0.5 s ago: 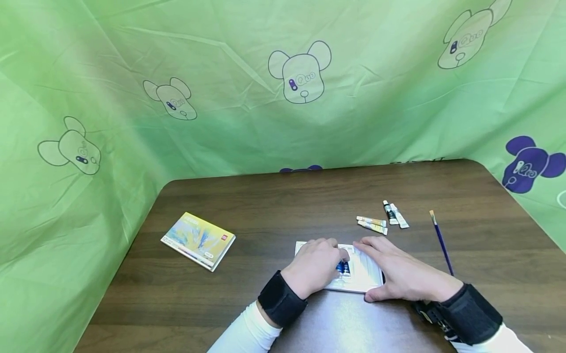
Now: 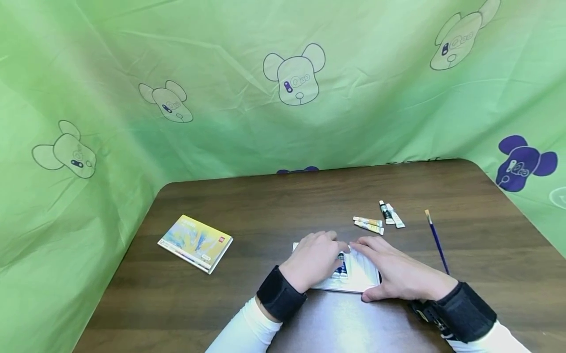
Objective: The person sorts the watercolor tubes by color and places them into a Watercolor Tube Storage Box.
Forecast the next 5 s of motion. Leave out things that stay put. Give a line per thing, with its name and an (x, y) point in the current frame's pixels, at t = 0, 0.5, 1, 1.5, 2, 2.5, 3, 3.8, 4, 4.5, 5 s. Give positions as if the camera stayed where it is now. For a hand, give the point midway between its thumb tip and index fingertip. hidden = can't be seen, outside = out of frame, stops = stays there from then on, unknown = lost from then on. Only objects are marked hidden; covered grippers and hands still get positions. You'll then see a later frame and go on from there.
lemon yellow paint tube: (370, 227) (370, 227) (370, 227) (376, 229) (371, 234) (369, 235) (361, 234) hidden hidden hidden (346, 227)
ochre paint tube: (368, 221) (368, 221) (368, 221) (368, 221) (380, 224) (375, 223) (369, 220) stops
left hand: (352, 257) (364, 229) (373, 221) (377, 227) (375, 232) (374, 224) (361, 218) (356, 219) (355, 222) (352, 227) (349, 233)

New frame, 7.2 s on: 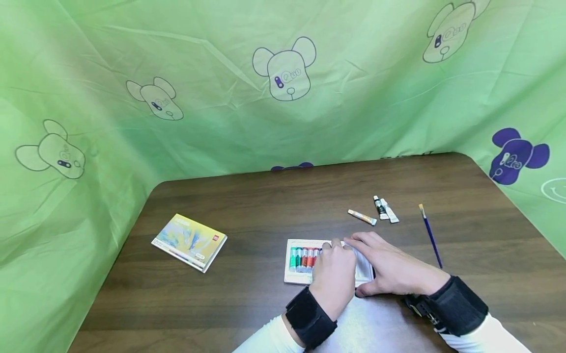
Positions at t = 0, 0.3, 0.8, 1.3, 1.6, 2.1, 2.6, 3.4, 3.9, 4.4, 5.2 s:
left hand: (354, 259) (353, 255) (355, 262) (353, 260) (351, 263) (351, 263) (338, 250) (347, 251) (352, 218) (365, 212) (366, 210)

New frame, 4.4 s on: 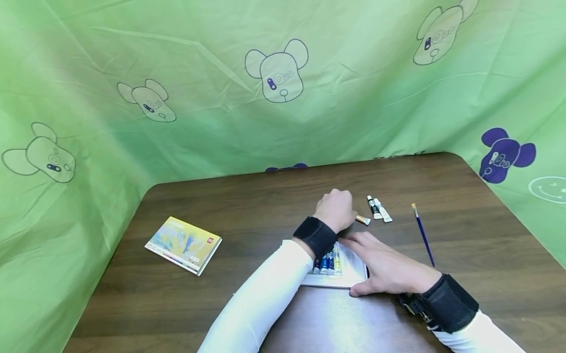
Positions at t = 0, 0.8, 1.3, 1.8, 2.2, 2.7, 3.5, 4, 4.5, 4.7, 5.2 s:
ochre paint tube: (359, 219) (359, 209) (362, 207) (357, 209) (353, 212) (339, 225) (337, 243) (344, 250) hidden hidden hidden
left hand: (359, 212) (359, 210) (366, 206) (361, 211) (354, 219) (346, 230) (343, 246) (350, 258) (352, 259) (353, 257) (354, 254)

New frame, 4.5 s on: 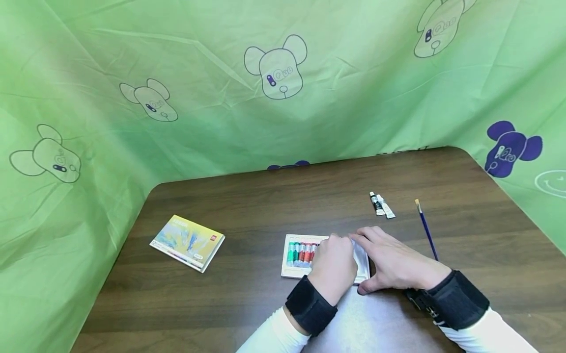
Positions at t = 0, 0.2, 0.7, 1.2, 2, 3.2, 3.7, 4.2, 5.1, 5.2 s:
left hand: (354, 255) (355, 254) (356, 251) (358, 251) (354, 254) (352, 239) (368, 218) (381, 203) stops

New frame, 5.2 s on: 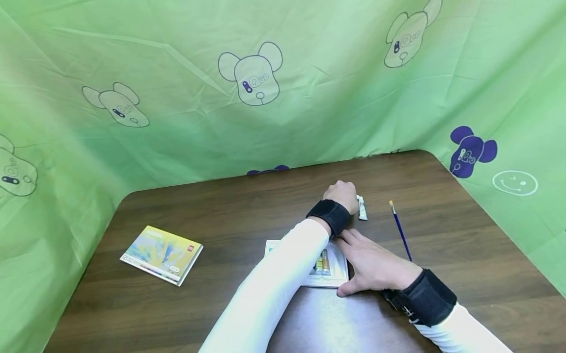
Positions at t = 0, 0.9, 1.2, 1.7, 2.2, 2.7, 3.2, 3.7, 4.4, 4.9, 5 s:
black paint tube: hidden (350, 197) (344, 199) (336, 202) (330, 213) (321, 239) (328, 254) hidden hidden hidden hidden
left hand: (359, 202) (355, 199) (348, 202) (340, 208) (333, 223) (328, 243) (333, 259) (337, 261) (342, 257) (341, 252) (341, 252)

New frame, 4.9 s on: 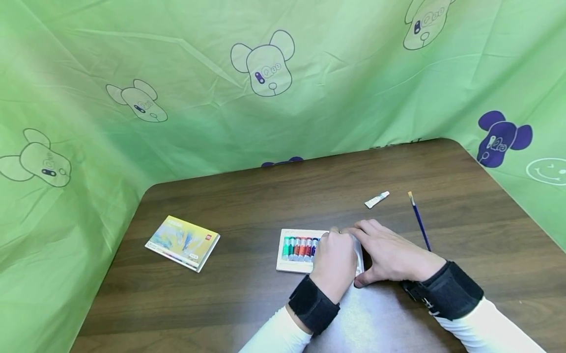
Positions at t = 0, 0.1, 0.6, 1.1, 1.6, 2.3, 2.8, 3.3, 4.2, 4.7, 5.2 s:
white paint tube: (377, 200) (377, 200) (377, 200) (377, 200) (377, 200) (377, 200) (377, 200) hidden hidden (363, 200) (330, 205)
left hand: (355, 244) (355, 244) (355, 253) (355, 255) (352, 238) (354, 228) (367, 202) (389, 201) (378, 197) (365, 203) (340, 204)

